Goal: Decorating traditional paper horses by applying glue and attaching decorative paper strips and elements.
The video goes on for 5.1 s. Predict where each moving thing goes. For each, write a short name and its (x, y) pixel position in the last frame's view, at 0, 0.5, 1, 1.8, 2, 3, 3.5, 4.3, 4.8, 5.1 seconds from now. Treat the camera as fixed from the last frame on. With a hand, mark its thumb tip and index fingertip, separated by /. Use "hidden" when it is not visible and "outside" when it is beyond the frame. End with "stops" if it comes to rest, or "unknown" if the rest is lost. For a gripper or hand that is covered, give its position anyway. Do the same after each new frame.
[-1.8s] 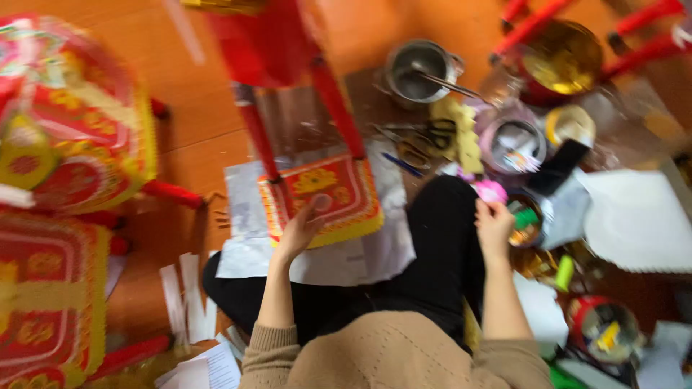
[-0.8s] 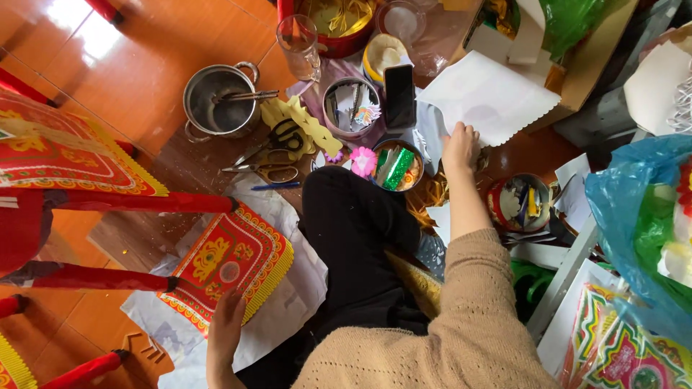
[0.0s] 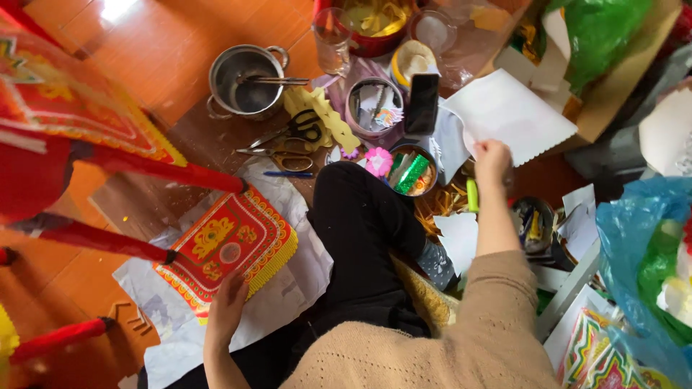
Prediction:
scalloped decorative paper panel with white back: (508, 117) (282, 225) (237, 264) (237, 263) (233, 265) (232, 270) (236, 267) (234, 266) (246, 263) (239, 267)
thin glue stick: (277, 81) (277, 81) (277, 81) (246, 87) (247, 112) (256, 215) (195, 282) (229, 312) (249, 310) (211, 292)
left hand: (245, 285)/(241, 271) (228, 281)/(222, 260) (194, 296)/(193, 294) (200, 299)/(201, 298) (203, 300)/(195, 294) (207, 319)/(180, 302) (213, 317)/(189, 301) (169, 314)/(191, 295) (191, 300)/(199, 290) (181, 303)/(187, 292)
right hand: (478, 145)/(475, 148) (229, 286)/(233, 282) (266, 127)/(262, 132) (252, 95)/(256, 97) (273, 124)/(270, 121) (278, 233)/(277, 230) (214, 288)/(212, 285) (258, 313)/(249, 314) (275, 300)/(265, 303) (235, 295)/(225, 291)

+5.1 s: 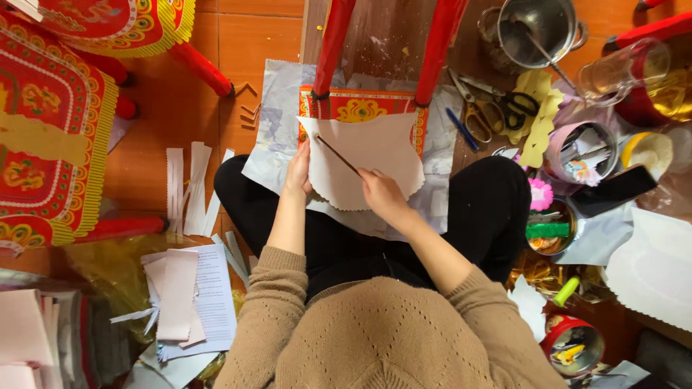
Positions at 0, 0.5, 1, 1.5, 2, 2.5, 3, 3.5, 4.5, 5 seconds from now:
scalloped decorative paper panel with white back: (364, 159) (366, 162) (366, 158) (366, 149) (365, 152) (370, 157) (385, 166) (390, 178) outside outside
thin glue stick: (339, 157) (355, 209) (438, 141) (424, 108) (495, 123) hidden hidden hidden hidden hidden
left hand: (309, 140)/(316, 136) (321, 154)/(319, 137) (330, 165)/(321, 140) (329, 170)/(322, 141) (329, 166)/(320, 137) (330, 157)/(329, 133) (361, 161)/(355, 136) (316, 98)/(330, 88) outside outside
right hand: (365, 181)/(357, 170) (392, 231)/(382, 221) (473, 151)/(465, 153) (444, 128)/(447, 129) (513, 135)/(511, 131) (474, 100)/(466, 91) (376, 137)/(378, 130) (423, 161)/(422, 152) outside outside

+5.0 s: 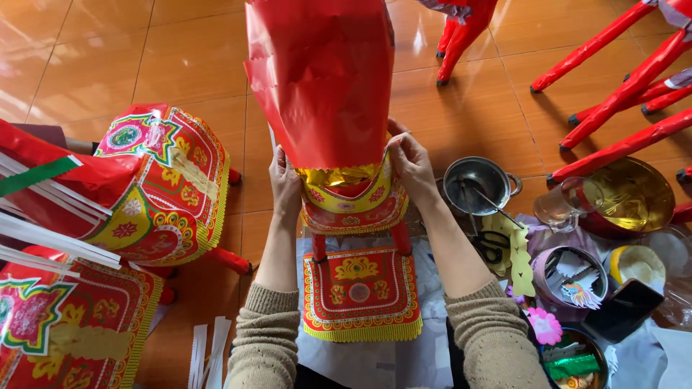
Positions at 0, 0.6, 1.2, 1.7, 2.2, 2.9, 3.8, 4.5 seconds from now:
scalloped decorative paper panel with white back: (351, 203) (349, 203) (346, 236) (356, 313) (358, 310) (362, 292) (380, 249) (384, 251)
red paper horse with yellow ears: (330, 119) (337, 123) (353, 161) (346, 202) (341, 209) (351, 217) (308, 192) (333, 189)
left hand: (290, 145)/(302, 145) (299, 142)/(301, 121) (293, 159)/(306, 157) (277, 178)/(290, 170) (275, 209)/(283, 196) (306, 266)/(335, 257) (338, 262)/(337, 254) (329, 286)/(331, 287)
right hand: (391, 140)/(384, 151) (388, 138)/(383, 144) (393, 171)/(384, 177) (400, 174)/(385, 181) (410, 188)/(392, 193) (410, 276)/(406, 248) (438, 197)/(438, 186) (428, 206)/(423, 173)

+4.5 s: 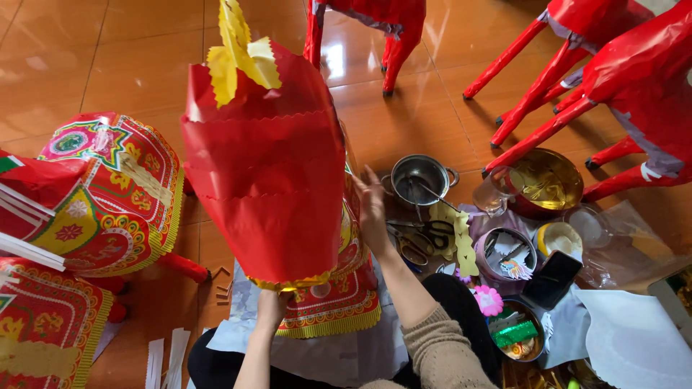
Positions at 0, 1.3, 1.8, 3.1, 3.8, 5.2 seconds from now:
scalloped decorative paper panel with white back: (342, 249) (320, 245) (334, 247) (312, 278) (312, 278) (329, 275)
red paper horse with yellow ears: (283, 184) (350, 185) (380, 185) (316, 185) (307, 186) (312, 180)
left hand: (289, 286)/(291, 287) (262, 252)/(270, 229) (279, 256)/(281, 235) (261, 197)/(260, 197) (248, 215)/(237, 203) (314, 247)/(254, 188)
right hand: (368, 192)/(365, 166) (274, 328)/(271, 315) (263, 323)/(263, 311) (354, 363)/(345, 340) (347, 209)/(353, 213) (367, 197)/(366, 201)

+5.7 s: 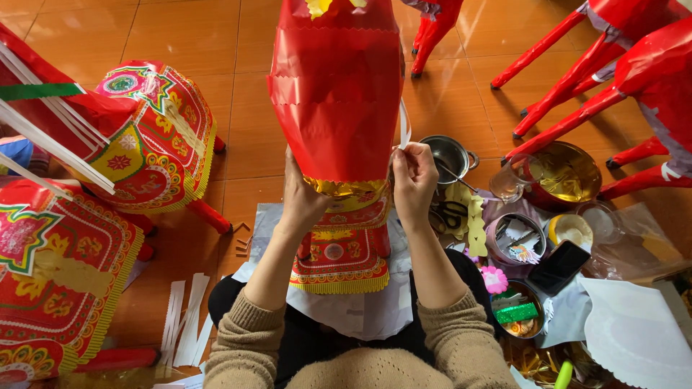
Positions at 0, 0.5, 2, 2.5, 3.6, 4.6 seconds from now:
scalloped decorative paper panel with white back: (348, 210) (357, 209) (392, 200) (411, 201) (400, 184) (310, 206)
red paper horse with yellow ears: (341, 124) (335, 125) (327, 128) (323, 132) (319, 143) (364, 153)
left hand: (339, 189)/(292, 132) (338, 187)/(295, 137) (375, 182)/(375, 182) (345, 187)/(317, 172) (336, 179)/(287, 142) (288, 211)/(305, 203)
right hand: (398, 151)/(397, 152) (394, 160)/(399, 146) (437, 177)/(432, 146) (395, 184)/(403, 188) (375, 145)/(376, 147) (375, 217)/(378, 205)

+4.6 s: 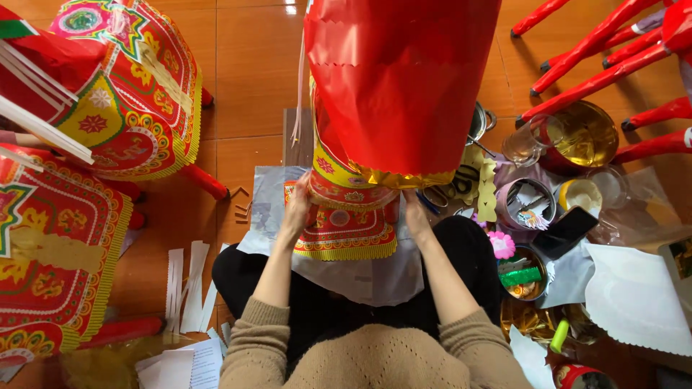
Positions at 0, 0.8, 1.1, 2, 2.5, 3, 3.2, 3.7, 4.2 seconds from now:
scalloped decorative paper panel with white back: (344, 186) (392, 179) stops
red paper horse with yellow ears: (384, 113) (359, 82) (358, 77) (375, 88) (374, 88) (377, 88) (375, 84) (372, 92) (346, 97)
thin glue stick: hidden hidden hidden (446, 138) (463, 133) (472, 124) (488, 73) (460, 96) (467, 134)
left hand: (300, 182)/(316, 171) (315, 208)/(301, 176) (305, 210)/(294, 188) (417, 171)/(414, 177) (413, 169)/(401, 183) (426, 183)/(418, 189) (432, 189)/(430, 190) (419, 194)/(419, 193) (385, 198)/(381, 200)
right hand: (394, 187)/(395, 172) (396, 213)/(408, 190) (420, 194)/(421, 200) (454, 149)/(455, 145) (474, 158)/(467, 152) (529, 167)/(522, 156) (538, 127)/(539, 117) (500, 131)/(508, 125) (488, 145)/(483, 143)

